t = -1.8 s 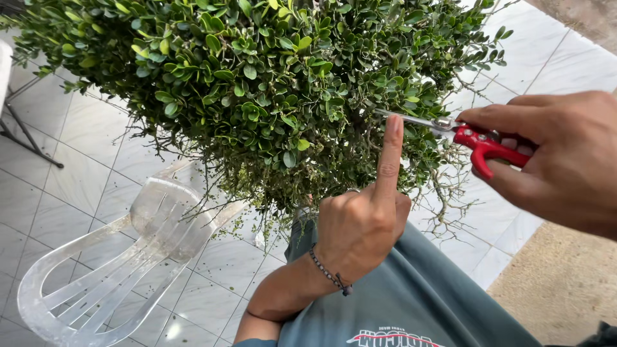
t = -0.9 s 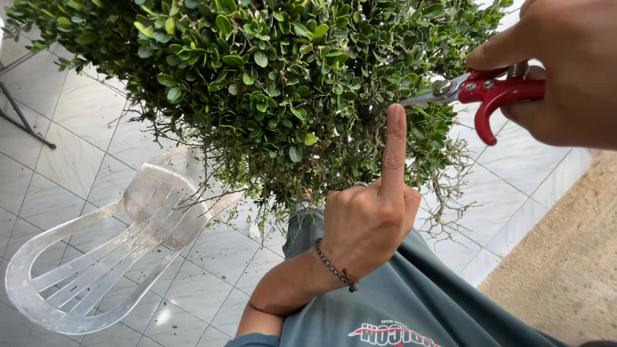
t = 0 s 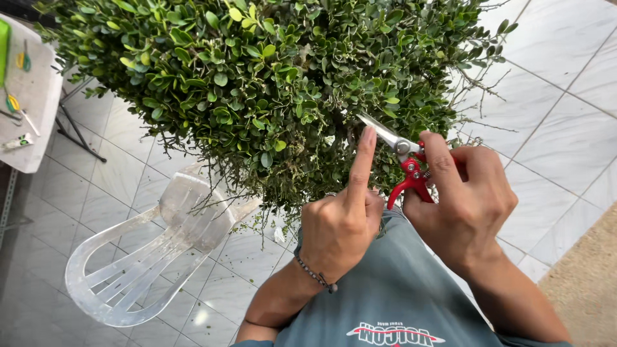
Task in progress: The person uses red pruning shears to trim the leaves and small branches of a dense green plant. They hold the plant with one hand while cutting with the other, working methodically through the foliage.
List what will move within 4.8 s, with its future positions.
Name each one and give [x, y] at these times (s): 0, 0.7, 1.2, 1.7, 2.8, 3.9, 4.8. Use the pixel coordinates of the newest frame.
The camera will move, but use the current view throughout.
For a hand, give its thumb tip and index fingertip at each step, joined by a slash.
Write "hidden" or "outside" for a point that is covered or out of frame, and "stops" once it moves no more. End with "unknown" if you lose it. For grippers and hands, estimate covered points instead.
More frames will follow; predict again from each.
red pruning shears: [413, 162] [404, 161] [404, 162] [398, 168] [416, 186] [410, 170] [406, 171]
left hand: [361, 187]/[368, 143] [351, 188]/[365, 143] [355, 191]/[370, 143] [369, 188]/[365, 145] [376, 196]/[385, 161] [353, 190]/[375, 144] [353, 187]/[372, 139]
right hand: [431, 174]/[426, 132] [423, 165]/[417, 137] [413, 185]/[420, 140] [401, 188]/[416, 142] [407, 203]/[397, 162] [395, 182]/[400, 220] [390, 178]/[397, 225]

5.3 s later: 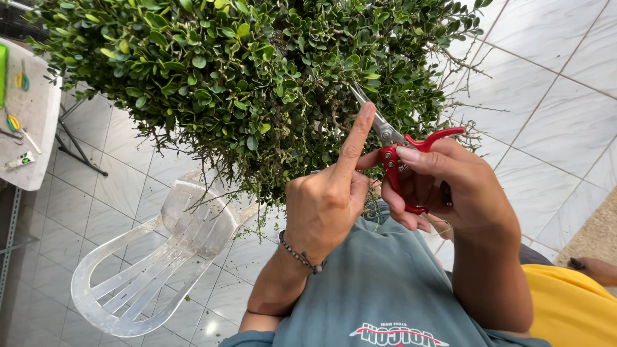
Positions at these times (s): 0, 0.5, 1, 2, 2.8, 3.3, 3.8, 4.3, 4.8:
red pruning shears: [397, 151] [399, 144] [400, 144] [395, 143] [400, 143] [439, 128] [444, 106] [429, 105] [434, 108]
left hand: [345, 169]/[367, 118] [384, 155]/[372, 112] [378, 154]/[371, 112] [365, 152]/[368, 110] [375, 155]/[370, 112] [363, 162]/[386, 115] [361, 159]/[385, 105] [356, 158]/[374, 103] [360, 154]/[383, 105]
right hand: [400, 152]/[360, 171] [414, 146]/[367, 171] [412, 147]/[379, 177] [406, 147]/[381, 184] [407, 143]/[376, 185] [429, 148]/[418, 149] [457, 129]/[442, 96] [446, 130]/[435, 86] [459, 123]/[440, 92]

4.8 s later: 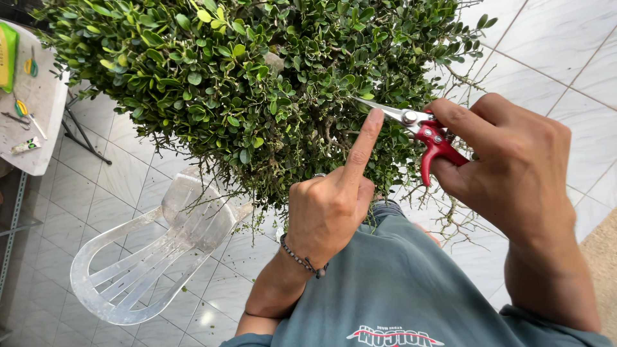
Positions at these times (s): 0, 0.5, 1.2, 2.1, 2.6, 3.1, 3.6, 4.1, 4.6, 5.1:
red pruning shears: [427, 128] [434, 118] [428, 105] [428, 100] [427, 96] [441, 91] [429, 98] [429, 105] [450, 81] [443, 64]
left hand: [351, 169]/[375, 125] [342, 166]/[373, 122] [339, 161]/[366, 111] [338, 161]/[366, 114] [340, 159]/[368, 112] [337, 161]/[367, 112] [337, 160]/[367, 111] [337, 163]/[366, 113] [338, 160]/[367, 112] [341, 156]/[366, 111]
right hand: [450, 144]/[433, 113] [457, 124]/[437, 94] [446, 107]/[432, 79] [452, 109]/[431, 75] [454, 110]/[426, 73] [458, 93]/[428, 76] [445, 100]/[423, 81] [450, 111]/[424, 86] [482, 81]/[449, 51] [475, 49]/[434, 38]

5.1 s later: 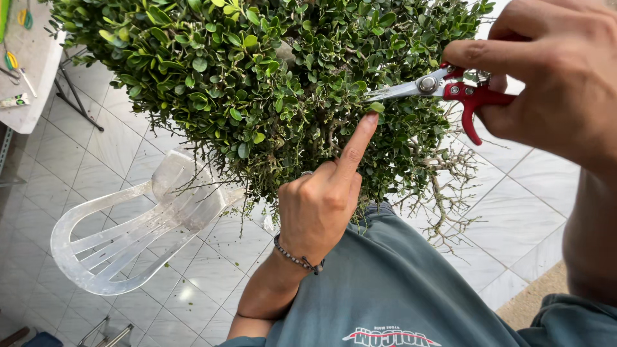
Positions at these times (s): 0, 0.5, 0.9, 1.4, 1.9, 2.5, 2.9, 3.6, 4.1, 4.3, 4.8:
red pruning shears: [452, 86] [447, 67] [446, 74] [450, 70] [449, 64] [444, 63] [451, 121] [407, 153] [409, 153] [409, 153] [415, 153]
right hand: [486, 75]/[447, 58] [491, 65]/[438, 34] [474, 70]/[438, 57] [488, 61]/[445, 47] [495, 44]/[443, 38] [489, 47]/[442, 41] [466, 130]/[453, 99] [418, 169]/[409, 137] [418, 172]/[414, 135] [419, 167]/[419, 135] [429, 164]/[424, 137]

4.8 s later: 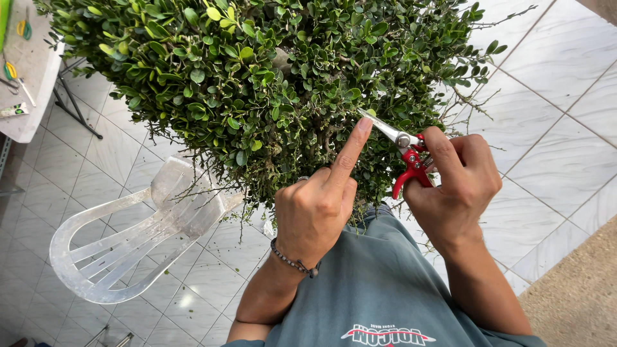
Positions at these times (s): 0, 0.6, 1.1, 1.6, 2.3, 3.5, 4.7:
red pruning shears: [414, 152] [416, 155] [404, 158] [407, 155] [437, 132] [449, 103] [425, 158]
left hand: [330, 170]/[364, 131] [331, 170]/[364, 136] [322, 173]/[349, 139] [324, 171]/[351, 136] [335, 170]/[357, 134] [341, 158]/[358, 124] [321, 162]/[357, 135]
right hand: [428, 163]/[422, 136] [432, 170]/[426, 138] [424, 167]/[416, 134] [421, 175]/[414, 136] [469, 152]/[444, 105] [495, 120]/[450, 76] [421, 178]/[420, 175]

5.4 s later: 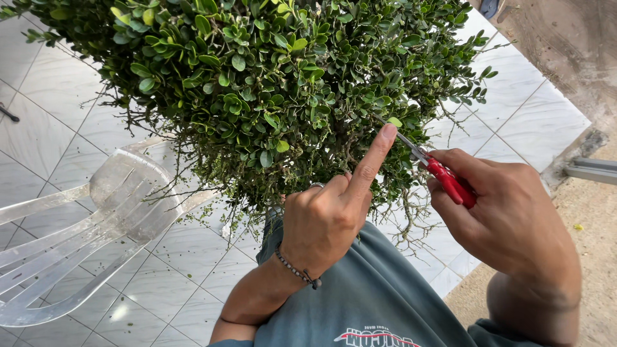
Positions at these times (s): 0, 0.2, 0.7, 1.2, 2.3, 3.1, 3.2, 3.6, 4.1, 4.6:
red pruning shears: [435, 168] [438, 164] [438, 169] [434, 173] [435, 166] [443, 161] [443, 159] [436, 151] [443, 148] [457, 156]
left hand: [356, 168]/[388, 140] [354, 170]/[388, 140] [352, 171]/[394, 142] [353, 173]/[386, 143] [346, 178]/[379, 146] [354, 178]/[379, 144] [353, 179]/[379, 143] [351, 176]/[370, 138] [356, 175]/[375, 144] [344, 177]/[379, 149]
right hand: [436, 182]/[433, 186] [443, 186]/[431, 161] [439, 188]/[431, 161] [428, 187]/[438, 208] [455, 173]/[450, 140] [465, 189]/[455, 138] [468, 189]/[455, 139] [464, 168]/[459, 128] [486, 159]/[464, 125] [487, 180]/[466, 135]

